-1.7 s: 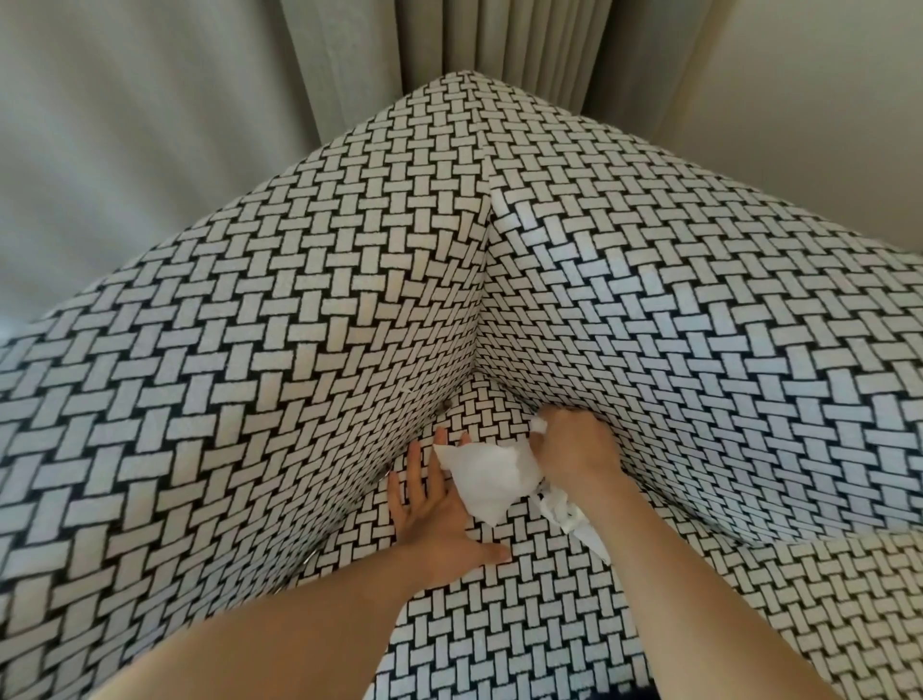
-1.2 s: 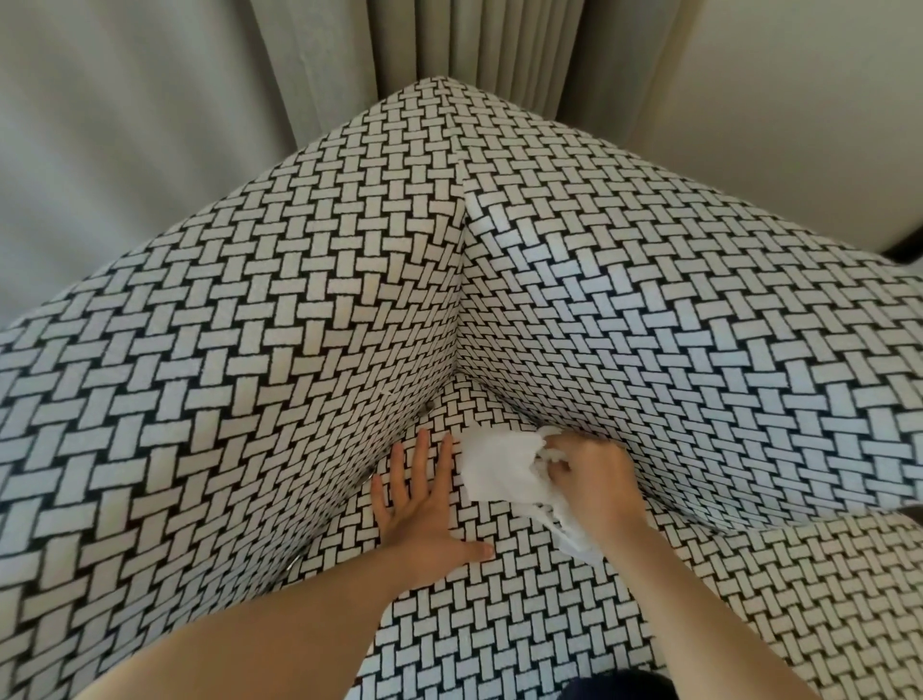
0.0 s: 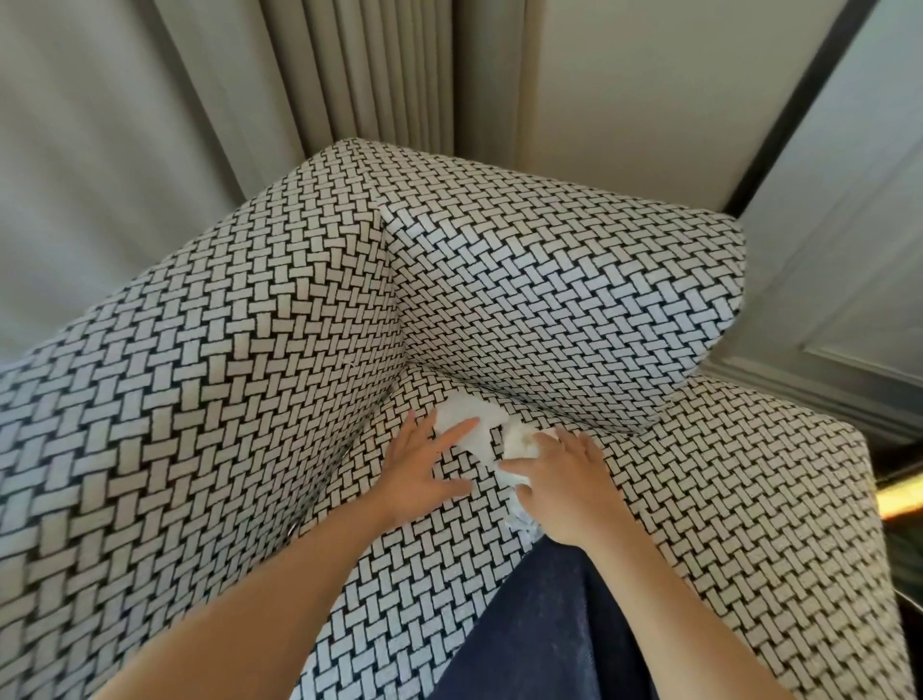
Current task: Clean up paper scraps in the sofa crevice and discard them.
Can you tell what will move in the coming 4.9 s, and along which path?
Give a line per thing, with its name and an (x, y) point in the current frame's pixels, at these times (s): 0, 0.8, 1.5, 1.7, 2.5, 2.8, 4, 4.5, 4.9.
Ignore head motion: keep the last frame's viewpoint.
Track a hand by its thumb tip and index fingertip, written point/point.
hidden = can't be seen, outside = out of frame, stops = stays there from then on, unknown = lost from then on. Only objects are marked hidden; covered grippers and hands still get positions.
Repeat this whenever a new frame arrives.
flat white tissue piece: (470, 420) (470, 438) (441, 455) (444, 468) (564, 422) (779, 474) hidden hidden hidden
crumpled white tissue piece: (519, 445) (521, 457) (509, 483) (511, 494) (628, 470) (806, 564) outside hidden hidden
short white tissue scrap: hidden hidden hidden hidden hidden hidden hidden (818, 607) (758, 580)
left hand: (475, 481)/(473, 408) (447, 452)/(449, 417) (411, 460)/(418, 432) (411, 467)/(418, 440) (525, 411)/(539, 385) (735, 448)/(751, 424) outside (837, 553)/(862, 545) (682, 501)/(705, 496)
right hand: (512, 474)/(492, 448) (517, 483)/(497, 447) (531, 495)/(515, 474) (551, 497)/(487, 462) (637, 475)/(629, 440) (855, 584)/(848, 538) outside outside/(914, 623) (749, 658)/(727, 593)

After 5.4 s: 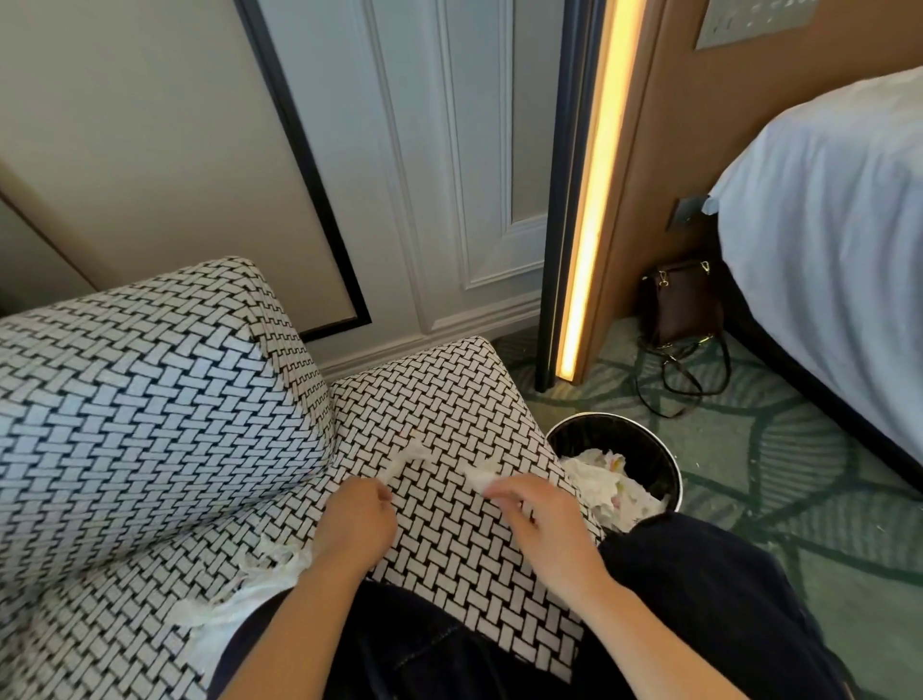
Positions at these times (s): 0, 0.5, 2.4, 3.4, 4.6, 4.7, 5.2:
short white tissue scrap: (482, 478) (607, 452) hidden hidden hidden hidden hidden
thin white tissue strip: (402, 460) (455, 458) hidden hidden hidden hidden hidden
twisted white tissue strip: hidden hidden hidden hidden (172, 525) (185, 512) (208, 493)
left hand: (381, 496)/(392, 489) (424, 486)/(439, 466) (448, 500)/(465, 484) (136, 636)/(153, 598) (217, 638)/(218, 575) (240, 628)/(215, 561) (219, 608)/(230, 608)
right hand: (495, 495)/(477, 486) (634, 443)/(623, 445) (603, 458)/(593, 455) (197, 561)/(186, 576) (219, 539)/(205, 545) (228, 531)/(212, 536) (246, 520)/(230, 523)

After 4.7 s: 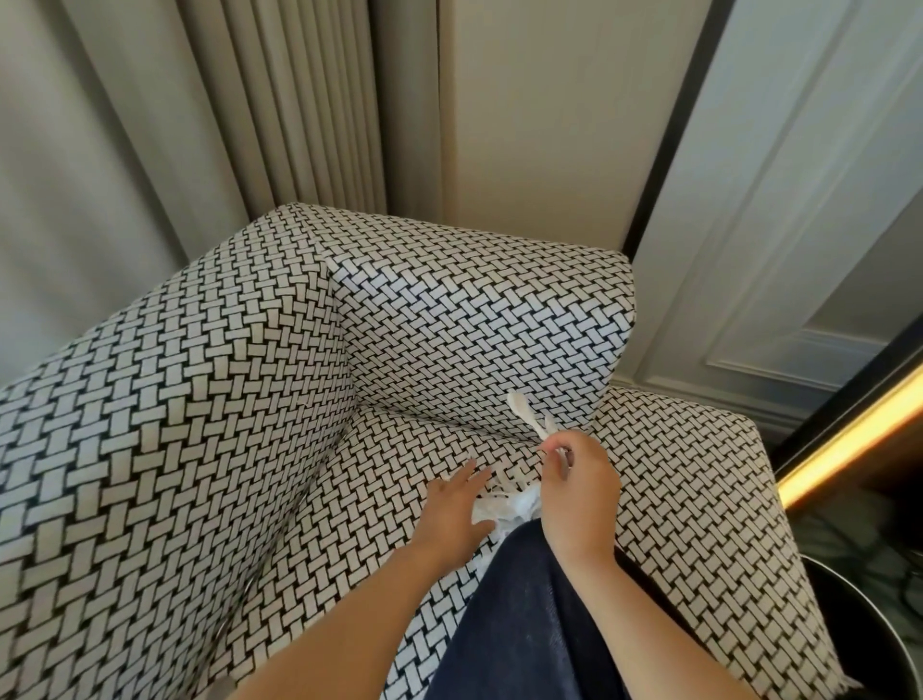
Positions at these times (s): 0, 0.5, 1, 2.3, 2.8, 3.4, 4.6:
twisted white tissue strip: (531, 417) (549, 414) (585, 461) outside hidden hidden hidden
ragged white tissue scrap: (505, 509) (507, 494) (500, 437) outside hidden hidden hidden
stringy white tissue scrap: hidden hidden (490, 498) (490, 498) (490, 498) hidden (500, 527)
small white tissue wad: hidden hidden hidden (576, 512) (576, 512) (576, 512) (552, 518)
left hand: (489, 518)/(488, 460) (483, 495)/(484, 499) (491, 442)/(479, 426) (917, 565)/(893, 557) outside (775, 429)/(769, 429) (504, 537)/(508, 497)
right hand: (551, 449)/(542, 445) (563, 449)/(554, 444) (589, 477)/(608, 441) outside outside (879, 492)/(844, 482) (550, 483)/(533, 514)

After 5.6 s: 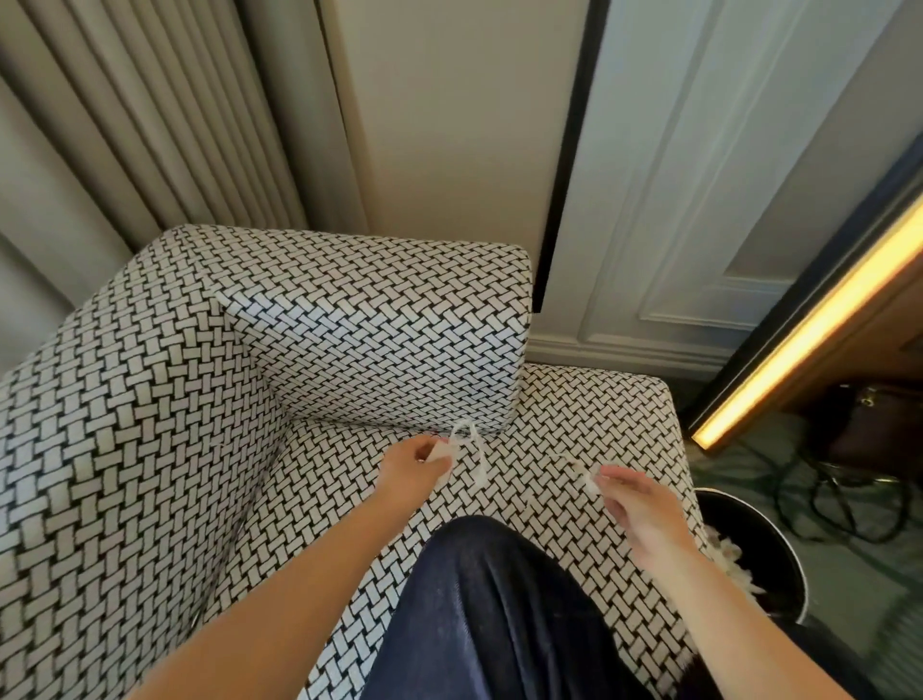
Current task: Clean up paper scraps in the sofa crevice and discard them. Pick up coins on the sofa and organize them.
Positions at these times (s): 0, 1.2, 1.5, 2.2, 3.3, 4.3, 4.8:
stringy white tissue scrap: (460, 449) (801, 513) (796, 519) hidden hidden hidden hidden
small white tissue wad: (591, 481) (847, 586) (827, 564) hidden hidden hidden hidden
left hand: (447, 458)/(450, 441) (797, 516)/(778, 494) (798, 531)/(779, 493) (690, 474)/(700, 456) (397, 503)/(402, 495) (401, 627)/(425, 552) (345, 654)/(360, 592)
right hand: (592, 481)/(593, 472) (866, 586)/(855, 579) (866, 567)/(843, 560) (809, 517)/(783, 509) (544, 482)/(545, 457) (548, 536)/(529, 498) (489, 483)/(477, 469)

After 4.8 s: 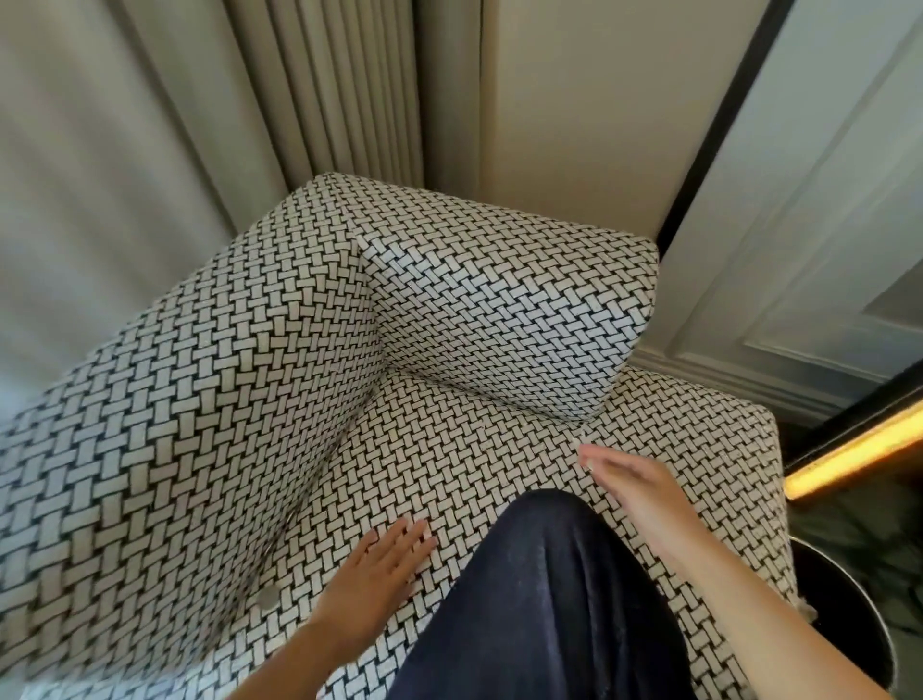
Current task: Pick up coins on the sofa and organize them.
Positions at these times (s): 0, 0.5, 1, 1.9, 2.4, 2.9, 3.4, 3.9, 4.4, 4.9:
tiny white paper bits: (583, 445) (424, 478) (334, 602) (393, 591) (918, 663) hidden hidden hidden hidden hidden
left hand: (407, 584)/(426, 535) (337, 601)/(369, 545) (318, 606)/(341, 579) (404, 588)/(418, 588) (911, 654)/outside outside outside (862, 464)/(879, 467) (373, 449)/(413, 439) (262, 620)/(268, 573)
right hand: (579, 461)/(568, 446) (434, 492)/(413, 481) (360, 606)/(332, 608) (401, 599)/(398, 597) (918, 643)/(893, 644) outside outside outside (545, 445)/(495, 433) (401, 569)/(358, 558)

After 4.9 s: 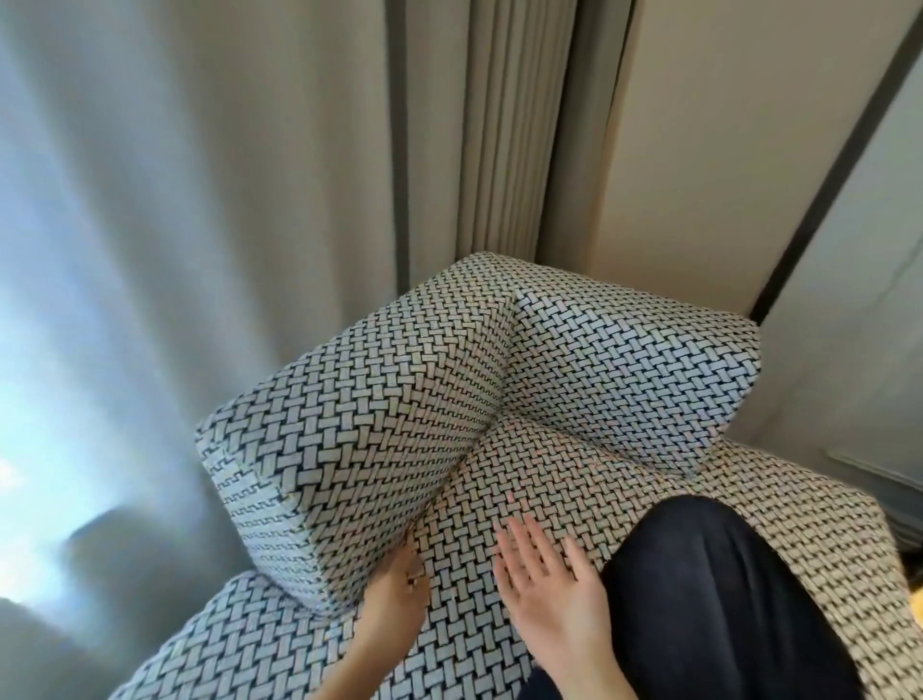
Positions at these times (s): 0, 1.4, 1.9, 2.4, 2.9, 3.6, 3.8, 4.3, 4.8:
silver coin: hidden (507, 576) (494, 539) (485, 545) (485, 545) (485, 545) (485, 545) hidden hidden
left hand: (424, 571)/(423, 537) (498, 564)/(501, 568) (495, 531)/(494, 547) (450, 544)/(408, 508) (431, 542)/(428, 525) (474, 524)/(483, 519) (454, 552)/(450, 533) (444, 561)/(449, 531) (443, 571)/(438, 537)
right hand: (559, 533)/(517, 523) (538, 561)/(498, 558) (548, 560)/(519, 552) (542, 555)/(513, 550) (508, 572)/(502, 560) (502, 583)/(496, 563) (501, 577)/(494, 562) (465, 520)/(456, 491) (428, 515)/(416, 495)

